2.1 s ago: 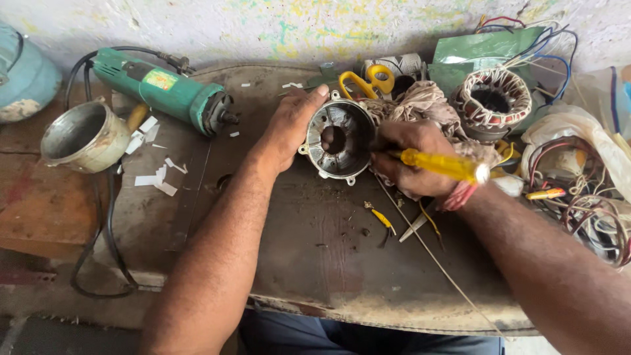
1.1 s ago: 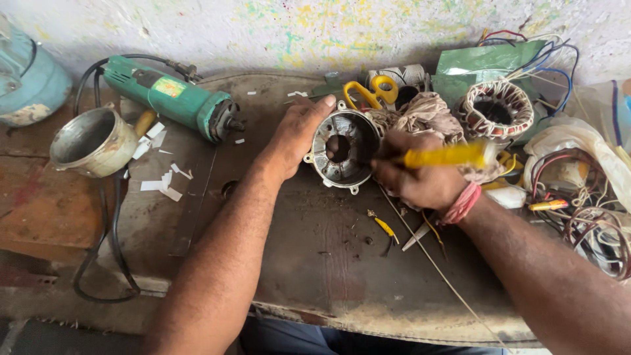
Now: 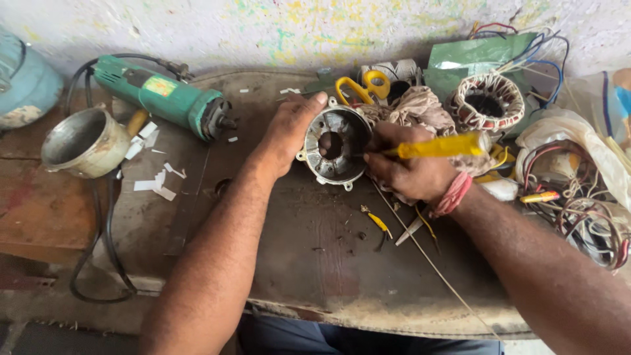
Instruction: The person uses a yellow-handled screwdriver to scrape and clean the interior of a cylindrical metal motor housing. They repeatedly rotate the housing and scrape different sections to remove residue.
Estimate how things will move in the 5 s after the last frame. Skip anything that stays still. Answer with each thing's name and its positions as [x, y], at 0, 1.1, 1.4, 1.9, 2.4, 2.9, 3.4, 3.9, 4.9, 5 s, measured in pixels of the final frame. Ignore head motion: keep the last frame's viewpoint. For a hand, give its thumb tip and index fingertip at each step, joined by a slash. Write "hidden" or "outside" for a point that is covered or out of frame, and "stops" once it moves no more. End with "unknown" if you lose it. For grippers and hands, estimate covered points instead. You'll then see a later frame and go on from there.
round metal motor housing: [337, 145] [336, 144] [346, 148] [350, 133] [340, 127] [339, 141] [339, 144] stops
yellow-handled screwdriver: [422, 149] [422, 139] [520, 144] [463, 238] [475, 119] [430, 155] [419, 164] [416, 162] [412, 154] [415, 147]
left hand: [321, 96]/[332, 118] [319, 98]/[329, 120] [314, 92]/[345, 116] [325, 118]/[341, 97] [323, 104]/[331, 89] [317, 95]/[333, 108] [325, 102]/[335, 112] [329, 105]/[339, 109] [331, 108]/[340, 110] [336, 112]/[342, 109]
right hand: [368, 156]/[372, 155] [369, 151]/[373, 148] [436, 100]/[446, 105] [387, 203]/[385, 197] [421, 120]/[424, 119] [374, 162]/[376, 159] [370, 164]/[372, 159] [366, 170]/[366, 162] stops

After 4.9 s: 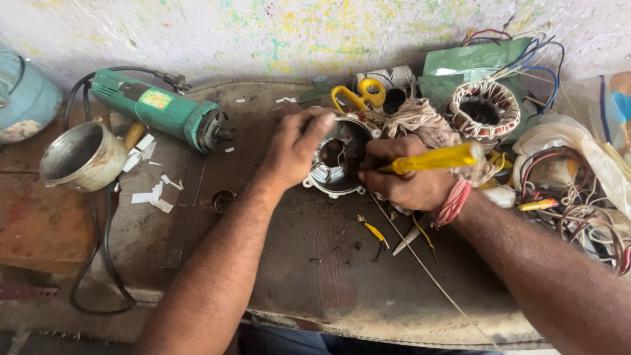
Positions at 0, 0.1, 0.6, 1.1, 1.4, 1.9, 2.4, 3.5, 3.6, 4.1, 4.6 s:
yellow-handled screwdriver: [416, 163] [419, 155] [431, 152] [526, 121] [391, 223] [536, 121] [514, 115] [482, 174] [494, 189] [417, 160] [423, 148]
stained crumpled rag: [421, 124] [421, 124] [421, 124] [421, 124] [420, 137] [412, 172] [427, 123] stops
left hand: [331, 116]/[341, 117] [336, 120]/[343, 116] [332, 117]/[342, 117] [327, 114]/[338, 122] [330, 115]/[338, 120] [328, 114]/[337, 118] [338, 119]/[330, 94] [316, 121]/[304, 120] [317, 120]/[303, 120] [322, 116]/[328, 110] [318, 116]/[323, 108]
right hand: [365, 176]/[370, 171] [364, 178]/[372, 174] [366, 167]/[372, 167] [444, 106]/[446, 112] [395, 191]/[390, 168] [462, 139]/[454, 139] [434, 121]/[431, 121] [423, 117]/[431, 107] [402, 148]/[403, 142] [369, 160]/[375, 160] [364, 158]/[374, 162]

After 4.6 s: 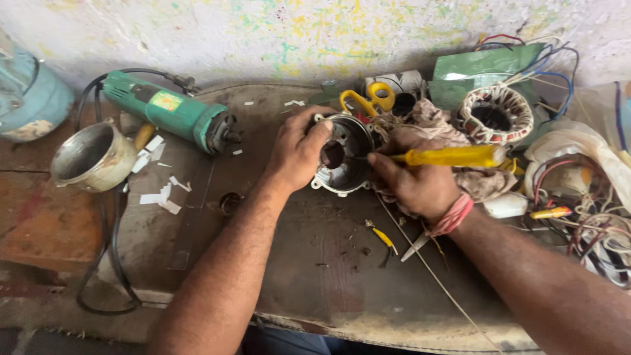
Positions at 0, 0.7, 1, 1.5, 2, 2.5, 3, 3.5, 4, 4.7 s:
yellow-handled screwdriver: [430, 158] [424, 169] [425, 165] [427, 168] [427, 171] [430, 164] [429, 161] [425, 161] [424, 158] [430, 166]

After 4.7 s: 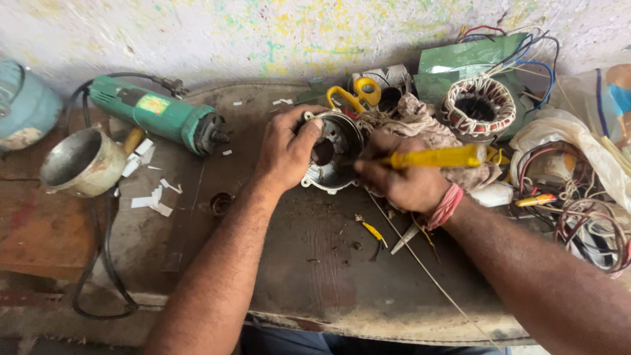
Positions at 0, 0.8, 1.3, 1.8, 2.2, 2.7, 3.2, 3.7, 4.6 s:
yellow-handled screwdriver: [415, 159] [433, 145] [502, 140] [406, 184] [503, 136] [417, 159] [410, 173] [422, 169] [421, 159]
stained crumpled rag: [418, 123] [418, 123] [418, 123] [390, 144] [410, 126] stops
left hand: [316, 122]/[322, 112] [316, 118]/[323, 108] [320, 172]/[331, 112] [309, 112]/[336, 115] [307, 118]/[330, 111] [305, 109]/[330, 115] [309, 109]/[333, 118] [309, 106]/[330, 122] [309, 107]/[330, 123]
right hand: [360, 165]/[369, 164] [372, 149]/[378, 151] [430, 111]/[426, 114] [398, 160]/[394, 149] [412, 134]/[413, 129] [368, 163]/[371, 158] [364, 173]/[374, 172] [368, 168]/[374, 169] [368, 164]/[377, 165]

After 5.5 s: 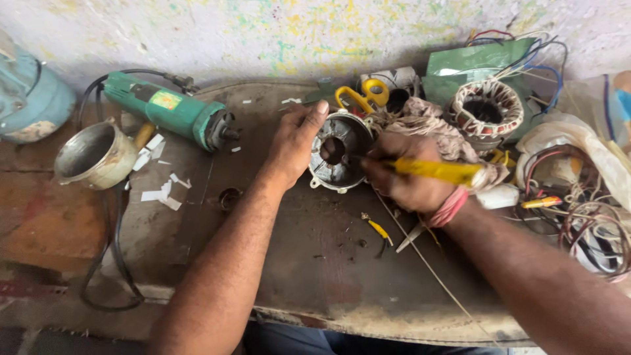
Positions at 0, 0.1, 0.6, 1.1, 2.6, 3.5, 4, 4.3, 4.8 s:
yellow-handled screwdriver: [419, 169] [416, 171] [424, 164] [421, 188] [421, 170] [488, 146] [487, 139] [487, 147] [439, 133]
left hand: [321, 108]/[335, 117] [323, 109]/[338, 117] [327, 110]/[342, 120] [325, 111]/[341, 124] [324, 110]/[340, 122] [337, 121]/[326, 100] [336, 137]/[338, 145] [272, 98]/[250, 70] [341, 126]/[336, 118]
right hand: [367, 166]/[381, 165] [366, 165]/[378, 165] [375, 164]/[381, 160] [378, 181]/[383, 177] [369, 171]/[379, 171] [413, 139]/[414, 141] [424, 137]/[413, 143] [408, 147]/[417, 143] [445, 144]/[418, 125]

